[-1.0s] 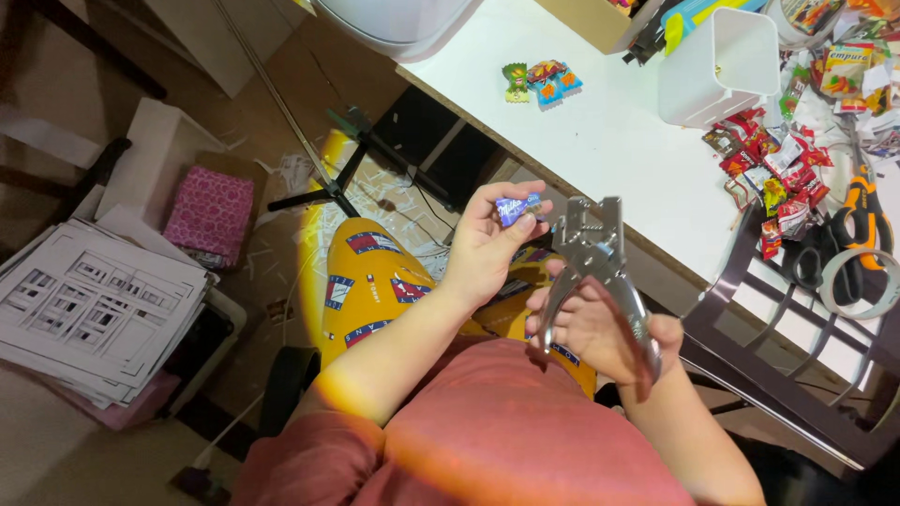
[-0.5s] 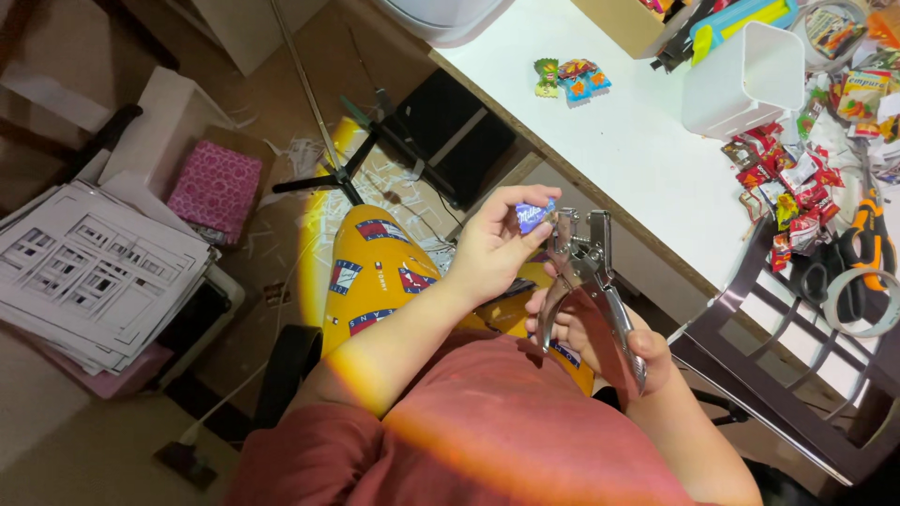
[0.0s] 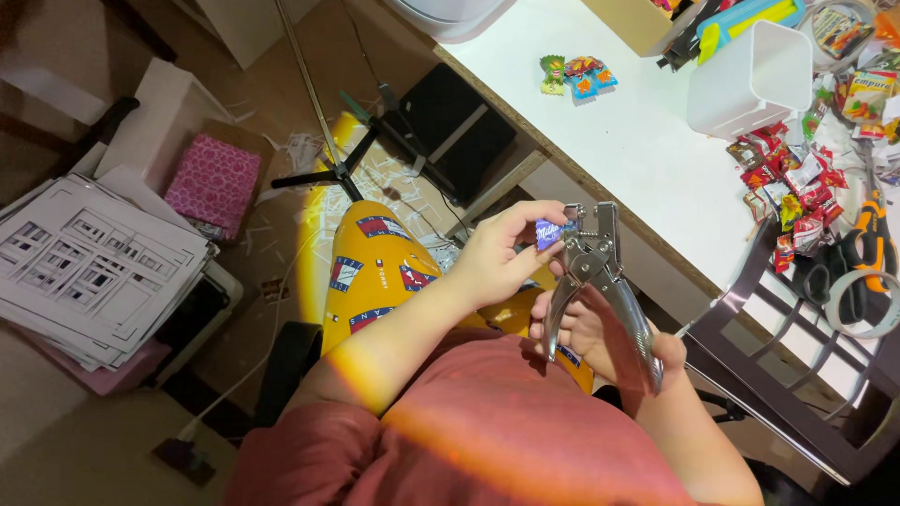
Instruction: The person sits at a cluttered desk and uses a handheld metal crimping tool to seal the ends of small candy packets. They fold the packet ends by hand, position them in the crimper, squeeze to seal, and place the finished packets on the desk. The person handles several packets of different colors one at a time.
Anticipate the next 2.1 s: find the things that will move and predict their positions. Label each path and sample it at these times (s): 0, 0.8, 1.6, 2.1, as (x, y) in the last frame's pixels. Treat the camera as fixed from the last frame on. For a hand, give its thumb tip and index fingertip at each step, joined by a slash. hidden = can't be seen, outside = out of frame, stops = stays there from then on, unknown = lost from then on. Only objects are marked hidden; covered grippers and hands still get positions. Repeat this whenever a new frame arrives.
left hand: (560, 241)/(560, 217) (562, 240)/(566, 211) (573, 248)/(576, 218) (573, 257)/(572, 225)
right hand: (678, 356)/(548, 263) (692, 342)/(554, 271) (667, 357)/(561, 276) (638, 364)/(558, 281)

